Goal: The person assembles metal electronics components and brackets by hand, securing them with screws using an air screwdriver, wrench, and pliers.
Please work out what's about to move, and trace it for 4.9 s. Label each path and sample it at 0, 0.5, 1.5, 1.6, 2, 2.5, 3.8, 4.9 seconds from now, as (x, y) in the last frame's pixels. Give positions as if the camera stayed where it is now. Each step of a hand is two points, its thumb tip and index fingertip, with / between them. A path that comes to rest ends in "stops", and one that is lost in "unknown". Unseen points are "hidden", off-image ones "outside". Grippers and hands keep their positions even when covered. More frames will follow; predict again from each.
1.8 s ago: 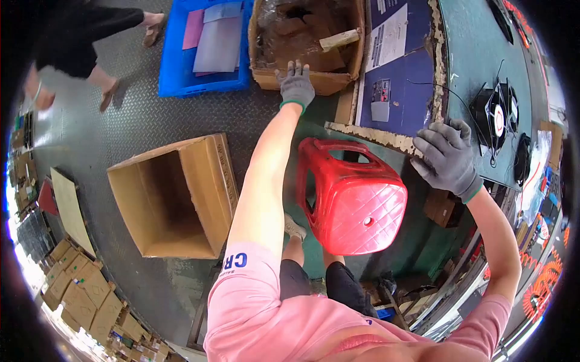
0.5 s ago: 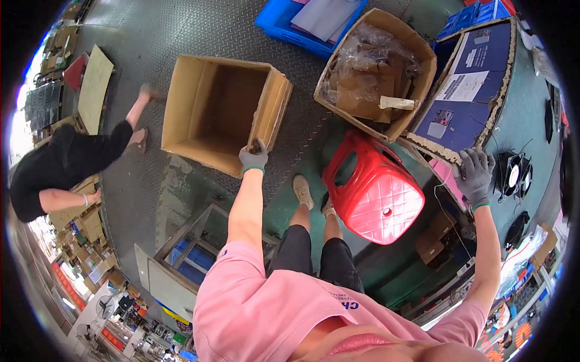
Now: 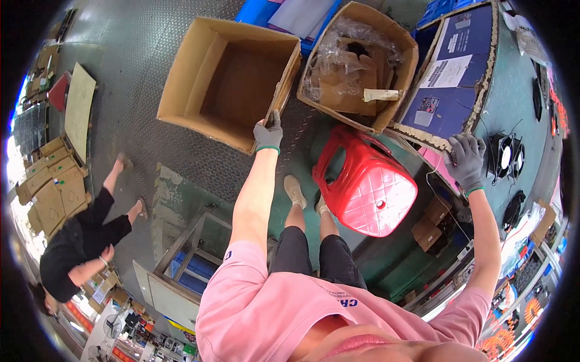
cardboard box with plastic and cardboard scraps: (358, 67) (369, 72) (355, 71) (355, 71) (355, 71) (355, 71) hidden hidden
gray metal bracket with round hole: hidden hidden hidden hidden (228, 318) (228, 318) (239, 355) outside
left hand: (261, 119)/(263, 111) (339, 126)/(335, 112) (301, 214)/(300, 212) (292, 222)/(293, 220) (303, 273)/(305, 269) (325, 295)/(321, 293) (316, 324)/(315, 321) (375, 324)/(374, 323)
right hand: (448, 152)/(453, 140) (446, 152)/(452, 140) (446, 152)/(450, 140) (444, 150)/(447, 139) (445, 138)/(441, 119) (277, 279)/(274, 270) outside outside

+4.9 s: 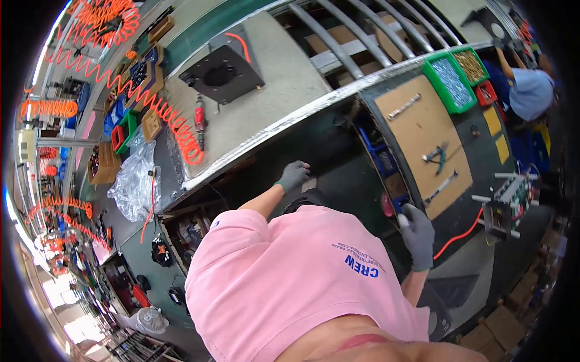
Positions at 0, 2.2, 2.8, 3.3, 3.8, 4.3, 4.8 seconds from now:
metal bracket with black fan: (222, 71) (257, 102) (263, 106) (262, 104) (264, 102) (262, 100) (263, 106)
small silver wrench: (404, 106) (298, 128) (302, 131) (304, 125) hidden hidden hidden
left hand: (305, 170)/(308, 167) (261, 96)/(269, 97) (282, 113)/(289, 112) (288, 129)/(296, 125) (291, 133)/(301, 124) (291, 133)/(303, 123) (291, 121)/(300, 114)
right hand: (403, 217)/(408, 207) (292, 135)/(301, 131) (293, 140)/(298, 138) (294, 131)/(293, 133) (293, 134)/(298, 133) (282, 135)/(305, 137) (287, 141)/(303, 138)

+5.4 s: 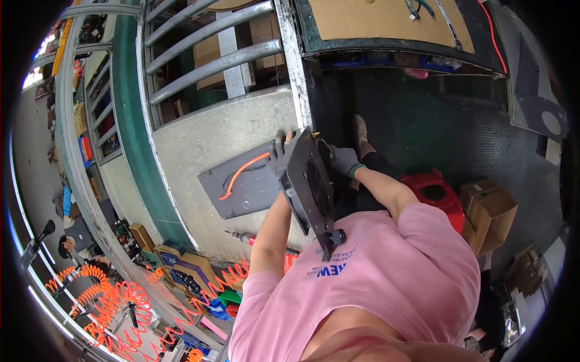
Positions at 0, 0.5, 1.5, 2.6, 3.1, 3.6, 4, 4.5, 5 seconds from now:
metal bracket with black fan: (276, 184) (279, 180) (267, 179) (267, 197) (274, 182) (279, 169) (283, 161) (275, 168) (275, 171)
small silver wrench: (327, 147) (329, 124) (352, 31) stops
orange hose with brass valve: hidden hidden hidden (307, 333) (310, 320) (309, 296) (269, 313) (262, 228) (248, 198)
left hand: (299, 146)/(294, 130) (308, 143)/(301, 129) (316, 148)/(310, 136) (288, 217)/(280, 212) (290, 285)/(286, 288) (288, 291)/(294, 293) (237, 309)/(232, 304) (275, 159)/(267, 157) (280, 139)/(282, 134)
right hand: (330, 157)/(327, 147) (329, 109)/(325, 100) (324, 105)/(328, 96) unknown

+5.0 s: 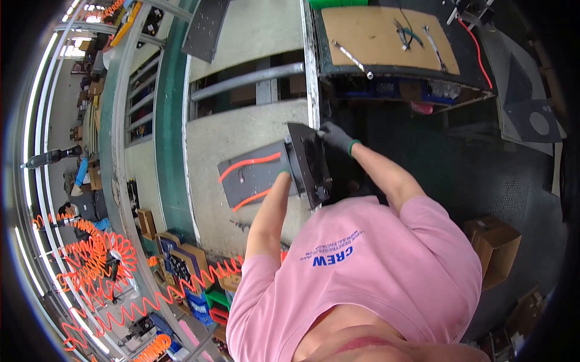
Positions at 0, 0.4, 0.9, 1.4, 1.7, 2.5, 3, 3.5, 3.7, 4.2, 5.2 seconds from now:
metal bracket with black fan: (281, 170) (280, 168) (277, 167) (224, 148) stops
orange hose with brass valve: (249, 162) (246, 181) (231, 206) (193, 173) (267, 127) hidden outside hidden hidden hidden hidden
orange hose with brass valve: (254, 197) (244, 182) (225, 195) (164, 169) (184, 125) outside outside outside stops
left hand: (290, 154)/(293, 150) (290, 150)/(291, 144) (266, 163)/(263, 158) (232, 134)/(228, 130) (268, 105)/(264, 98) outside outside outside outside outside outside
right hand: (317, 134)/(320, 133) (324, 127)/(323, 125) (322, 132)/(322, 134) (265, 96)/(262, 80) (291, 74)/(294, 77) (497, 44)/(494, 42) (505, 40)/(500, 39) outside outside outside outside

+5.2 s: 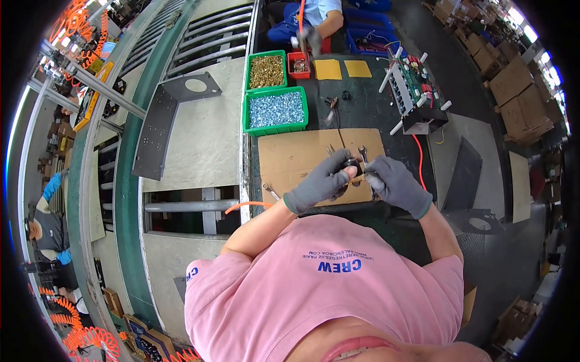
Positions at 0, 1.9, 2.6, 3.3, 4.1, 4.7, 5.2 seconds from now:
orange hose with brass valve: (340, 174) (285, 128) (286, 137) (276, 107) (273, 111) stops
left hand: (355, 168)/(359, 164) (283, 84)/(286, 79) (285, 84)/(276, 75) (258, 143)/(257, 137) (206, 107)/(200, 110) (201, 70)/(205, 78) (173, 84)/(177, 86)
right hand: (370, 177)/(371, 170) (365, 159)/(357, 156) (358, 194)/(358, 194) (337, 183)/(334, 180) (317, 200)/(317, 199) (357, 241)/(358, 241) (346, 224)/(348, 224)

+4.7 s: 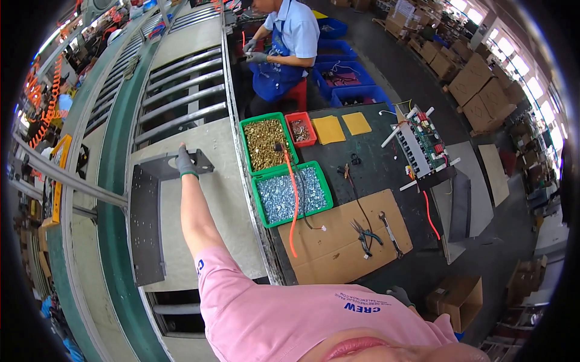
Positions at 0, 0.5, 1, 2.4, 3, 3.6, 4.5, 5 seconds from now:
gray metal bracket with round hole: (156, 195) (159, 221) (296, 242) (476, 215) (476, 236) stops
left hand: (181, 142)/(186, 151) (157, 174)/(164, 177) (296, 288)/(309, 271) (492, 204)/(482, 212) (477, 203)/(475, 200) (348, 322)/(349, 318) outside outside
right hand: (387, 293)/(387, 291) (374, 282)/(374, 280) (376, 265)/(375, 257) (426, 295)/(424, 292) (425, 276)/(424, 272) (378, 300)/(373, 296) (342, 345)/(337, 340) (347, 319)/(343, 314)

